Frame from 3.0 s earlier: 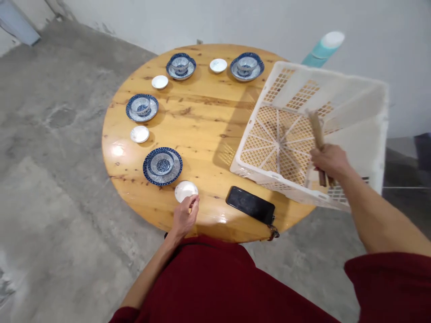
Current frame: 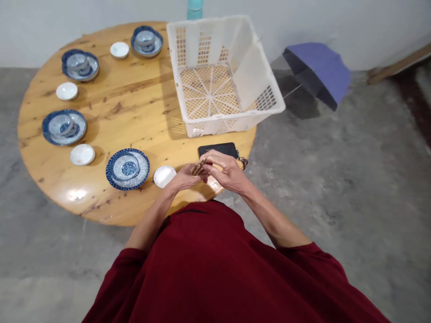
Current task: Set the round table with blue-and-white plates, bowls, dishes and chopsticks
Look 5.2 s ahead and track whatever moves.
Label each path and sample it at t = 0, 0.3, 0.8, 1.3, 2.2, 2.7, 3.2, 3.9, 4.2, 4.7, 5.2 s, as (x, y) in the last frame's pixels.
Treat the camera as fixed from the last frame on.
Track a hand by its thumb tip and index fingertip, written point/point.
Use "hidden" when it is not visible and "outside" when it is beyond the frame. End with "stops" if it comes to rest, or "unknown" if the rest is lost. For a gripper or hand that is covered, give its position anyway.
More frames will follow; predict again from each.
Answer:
pair of wooden chopsticks: hidden (208, 160) (179, 157) (162, 174) (166, 174) (168, 177) (166, 177) (164, 177) (163, 177) (162, 178) (157, 185)
wooden chopsticks: (198, 169) (193, 174) (152, 197) (160, 196) (159, 197) (153, 206) (157, 203) (159, 203) (159, 203) (159, 203) (137, 212)
left hand: (210, 174)/(205, 177) (210, 176)/(211, 177) (162, 192)/(166, 195) (165, 203)/(165, 211) (168, 201)/(169, 209) (163, 198)/(167, 202) (169, 196)/(171, 200) (171, 195)/(173, 200) (172, 196)/(174, 200) (171, 195)/(173, 200) (144, 199)/(152, 202)
right hand: (204, 166)/(202, 173) (209, 158)/(206, 160) (181, 129)/(182, 134) unknown

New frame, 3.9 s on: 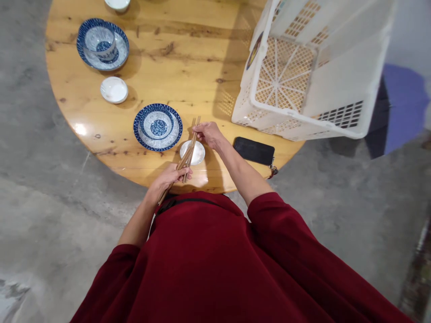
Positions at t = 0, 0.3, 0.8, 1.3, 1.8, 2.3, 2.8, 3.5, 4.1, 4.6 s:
wooden chopsticks: (176, 172) (177, 172) (176, 172) (154, 172) (155, 171) (158, 187) (164, 185) (171, 183) (169, 186) (138, 212)
left hand: (192, 170)/(191, 175) (192, 171)/(192, 175) (192, 169)/(191, 175) (167, 162)/(170, 168) (171, 166)/(175, 172) (175, 191)/(184, 192) unknown
right hand: (191, 129)/(195, 131) (190, 129)/(195, 131) (189, 128)/(195, 131) (217, 144)/(217, 148) (209, 179)/(207, 178) (180, 182)/(177, 173) (172, 204)/(166, 202) (172, 200)/(164, 198) (172, 201)/(168, 202) (191, 186)/(187, 184)

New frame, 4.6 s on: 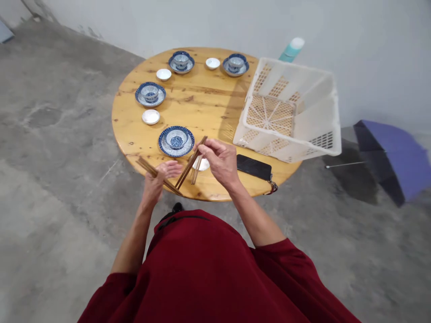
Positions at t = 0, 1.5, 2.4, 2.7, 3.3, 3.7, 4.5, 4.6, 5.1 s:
pair of wooden chopsticks: (191, 162) (131, 191) (144, 126) (151, 121) (154, 119) (154, 119) (151, 122) stops
wooden chopsticks: (158, 175) (91, 211) (107, 133) (119, 128) (121, 124) (121, 123) (100, 104) (97, 101) (64, 80)
left hand: (165, 164)/(175, 164) (99, 212)/(102, 222) (118, 131)/(119, 140) (130, 124)/(129, 130) (133, 121)/(131, 127) (133, 121)/(131, 127) unknown
right hand: (198, 144)/(196, 149) (141, 173)/(145, 173) (156, 112)/(155, 112) (164, 109)/(161, 108) (165, 106)/(163, 107) (165, 107)/(163, 108) (135, 96)/(137, 98) (114, 89)/(116, 91) (50, 66)/(56, 69)

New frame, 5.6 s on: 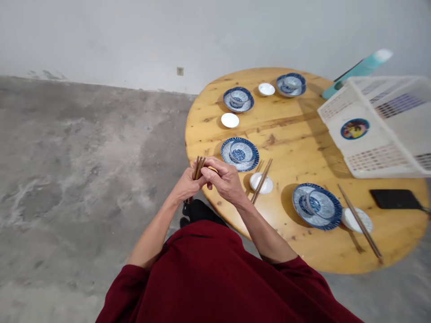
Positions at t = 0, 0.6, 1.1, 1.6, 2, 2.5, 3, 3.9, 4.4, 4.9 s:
pair of wooden chopsticks: hidden hidden hidden hidden hidden (215, 111) (214, 98) (229, 98) (209, 102) (204, 102)
wooden chopsticks: (197, 170) (203, 115) (210, 111) (207, 115) (205, 119) (208, 115) (200, 102) (197, 101) (183, 103) (181, 104)
left hand: (216, 177)/(209, 185) (216, 122)/(208, 125) (218, 117)/(210, 120) unknown
right hand: (202, 170)/(194, 169) (208, 104)/(202, 103) (208, 102)/(208, 100) (204, 100)/(204, 101) (206, 104)/(205, 102) (212, 99)/(208, 102) (216, 89)/(211, 97) (243, 80)/(239, 89) (224, 85)/(224, 92) (216, 87)/(217, 95)

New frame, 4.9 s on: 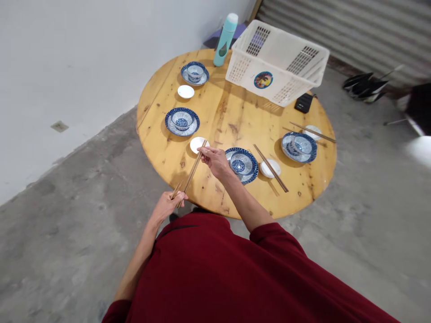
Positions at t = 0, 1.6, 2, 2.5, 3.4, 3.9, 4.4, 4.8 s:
pair of wooden chopsticks: (194, 168) (200, 146) stops
wooden chopsticks: (174, 193) (176, 150) (144, 152) (117, 146) (145, 79) (146, 81) (158, 74) (161, 71)
left hand: (185, 194)/(186, 202) (180, 153)/(176, 160) (154, 145)/(158, 154) (129, 148)/(136, 153) (125, 95)/(131, 97) (147, 91)/(153, 95) (154, 85)/(155, 91) (154, 80)/(153, 87)
right hand: (198, 150)/(201, 153) (217, 135)/(216, 138) (180, 137)/(179, 138) (108, 140)/(114, 150) (145, 72)/(147, 82) (146, 70)/(144, 74) (154, 58)/(152, 66) (162, 56)/(160, 66)

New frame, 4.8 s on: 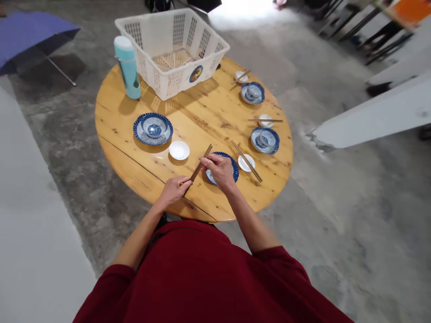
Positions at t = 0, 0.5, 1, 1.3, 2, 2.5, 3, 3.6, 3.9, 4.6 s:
wooden chopsticks: (198, 169) (184, 167) (182, 154) (182, 147) (181, 147) stops
left hand: (191, 182)/(193, 187) (181, 181)/(183, 188) (180, 169)/(181, 176) (178, 165)/(178, 170) (176, 163)/(175, 169) (174, 162)/(173, 168) (167, 165)/(168, 172) (150, 180)/(153, 183) stops
right hand: (199, 159)/(202, 167) (185, 147)/(188, 150) (183, 141)/(185, 142) (184, 134)/(186, 137) (184, 136)/(185, 138) (185, 138)/(187, 139) (191, 136)/(191, 140) (203, 191)/(201, 199) (207, 190)/(206, 197) (207, 193)/(207, 198)

